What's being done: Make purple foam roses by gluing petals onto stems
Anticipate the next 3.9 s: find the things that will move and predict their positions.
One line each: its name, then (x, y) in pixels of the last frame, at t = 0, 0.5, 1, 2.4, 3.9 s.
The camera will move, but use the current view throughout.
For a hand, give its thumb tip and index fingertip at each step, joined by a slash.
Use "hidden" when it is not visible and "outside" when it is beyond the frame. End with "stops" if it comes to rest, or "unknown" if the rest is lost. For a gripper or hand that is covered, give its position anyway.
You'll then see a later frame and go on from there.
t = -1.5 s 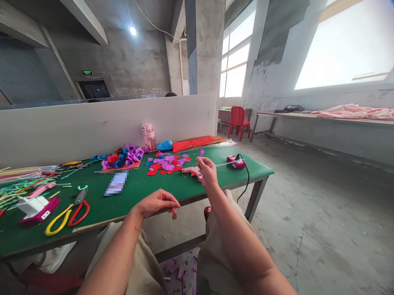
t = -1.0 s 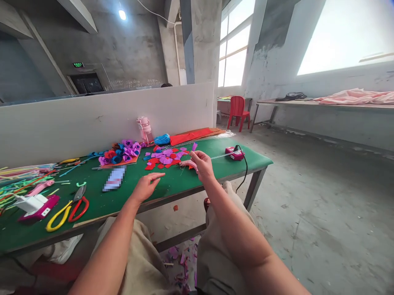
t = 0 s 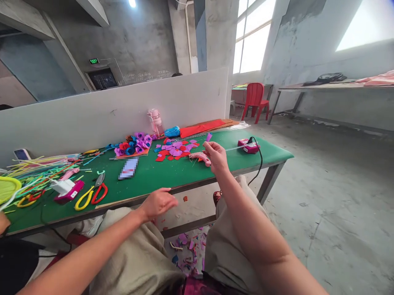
purple rose bud on wire stem: (209, 138) (206, 138) (185, 144) (161, 151) (155, 149)
left hand: (175, 200)/(183, 192) (201, 205)/(201, 185) unknown
right hand: (204, 141)/(205, 147) (202, 142)/(203, 146) (186, 146)/(187, 152) (162, 155)/(159, 149) (170, 148)/(173, 152)

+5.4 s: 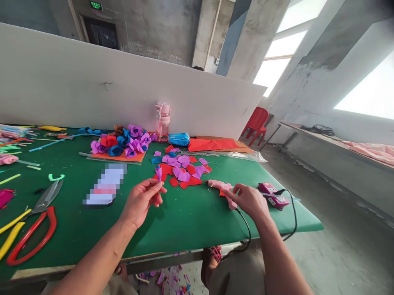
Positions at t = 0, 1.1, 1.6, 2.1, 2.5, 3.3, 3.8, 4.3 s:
purple rose bud on wire stem: (159, 174) (146, 170) (146, 171) (150, 172) (149, 172) (151, 173) (161, 173) (182, 200)
purple foam petal: hidden hidden hidden hidden hidden hidden (175, 185) (186, 202)
purple foam petal: hidden (176, 150) (189, 149) (174, 159) hidden hidden hidden hidden
left hand: (164, 184)/(163, 186) (152, 178)/(152, 183) (152, 179)/(151, 184) (154, 179)/(154, 184) (154, 179)/(153, 184) (155, 181)/(155, 186) (161, 182)/(158, 185) (190, 211)/(185, 210)
right hand: (225, 189)/(234, 197) (180, 154)/(177, 154) (193, 153)/(193, 153) (177, 160)/(179, 163) (173, 162)/(175, 163) (166, 171)/(168, 168) (176, 191)/(177, 186) (188, 205)/(189, 204)

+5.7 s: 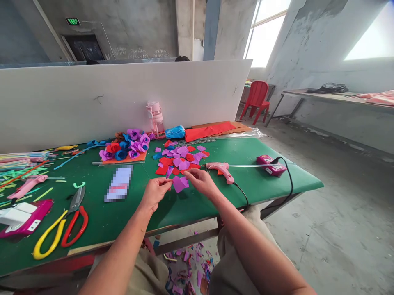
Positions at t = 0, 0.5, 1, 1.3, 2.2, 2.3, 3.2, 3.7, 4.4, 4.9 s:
purple rose bud on wire stem: (170, 171) (171, 174) (176, 180) (177, 179) hidden hidden hidden hidden hidden hidden
pink hot glue gun: (222, 170) (222, 170) (224, 167) (226, 160) (195, 192) (193, 192) (187, 195) (187, 196) (188, 194) (189, 193)
purple foam petal: (180, 184) (181, 191) (179, 198) stops
left hand: (175, 182)/(175, 184) (183, 187)/(179, 188) (183, 194)/(178, 196) (180, 194)/(179, 196) (174, 195)/(176, 199) stops
right hand: (185, 175)/(184, 178) (191, 185)/(191, 186) (220, 170)/(228, 175) (227, 167)/(220, 170) (197, 200)/(202, 207) (196, 200)/(198, 205) (191, 202)/(189, 201) (190, 201)/(188, 201) (193, 200)/(189, 199) (193, 199)/(191, 198)

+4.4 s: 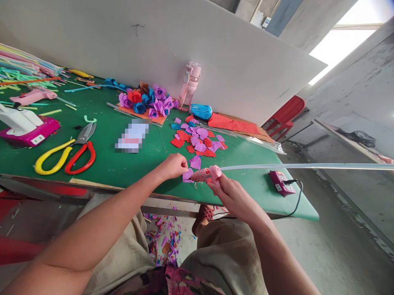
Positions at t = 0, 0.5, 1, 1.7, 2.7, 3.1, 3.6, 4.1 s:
purple rose bud on wire stem: hidden hidden hidden hidden hidden (190, 151) (194, 143) (195, 138)
pink hot glue gun: (207, 175) (209, 174) (212, 174) (210, 175) (225, 169) (230, 167) (239, 165) (269, 169)
purple foam petal: (188, 175) (188, 175) (188, 174) (187, 175) (189, 175) (191, 170) (197, 166) (222, 145)
left hand: (186, 170)/(186, 174) (186, 170)/(186, 174) (186, 170)/(186, 174) (186, 170)/(185, 174) (187, 170)/(185, 173) (193, 165)/(187, 166) (196, 158)/(191, 162) (195, 148)/(195, 149)

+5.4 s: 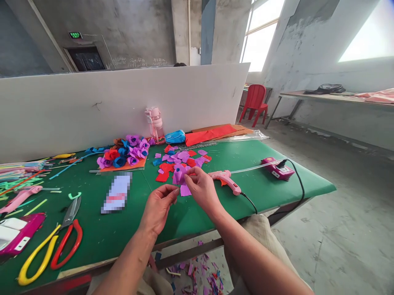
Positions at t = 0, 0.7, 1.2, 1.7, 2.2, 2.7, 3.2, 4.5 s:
purple rose bud on wire stem: (178, 175) (179, 175) (178, 176) (179, 176) (178, 177) (176, 176) (176, 175) (172, 181)
purple foam petal: (182, 175) (182, 174) (182, 175) (182, 175) (181, 176) (179, 175) (178, 175) (176, 180)
right hand: (185, 176)/(187, 179) (186, 174)/(188, 180) (185, 173)/(187, 180) (186, 174)/(188, 181) (185, 174)/(186, 180) (180, 178)/(181, 186) (175, 188)/(175, 183) (174, 192)/(178, 182)

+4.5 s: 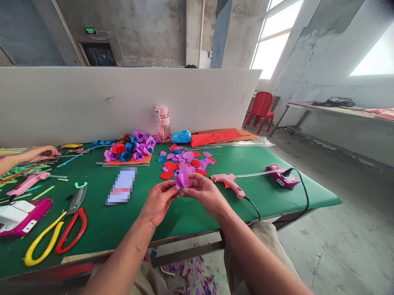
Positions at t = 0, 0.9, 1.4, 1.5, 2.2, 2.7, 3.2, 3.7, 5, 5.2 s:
purple rose bud on wire stem: (180, 179) (181, 178) (178, 176) (178, 176) (177, 177) (175, 178) (172, 179) (175, 179) (174, 176) (179, 179)
purple foam petal: (183, 178) (183, 177) (179, 176) (179, 176) (178, 177) (177, 178) (172, 179) (175, 179) (175, 176) (179, 179)
right hand: (182, 189)/(185, 180) (183, 191)/(187, 180) (181, 188)/(183, 184) (181, 187)/(182, 185) (182, 185)/(182, 185) (185, 187)/(182, 186) (184, 192)/(174, 181) (181, 185)/(182, 189) (182, 186)/(180, 182) (180, 190)/(182, 179)

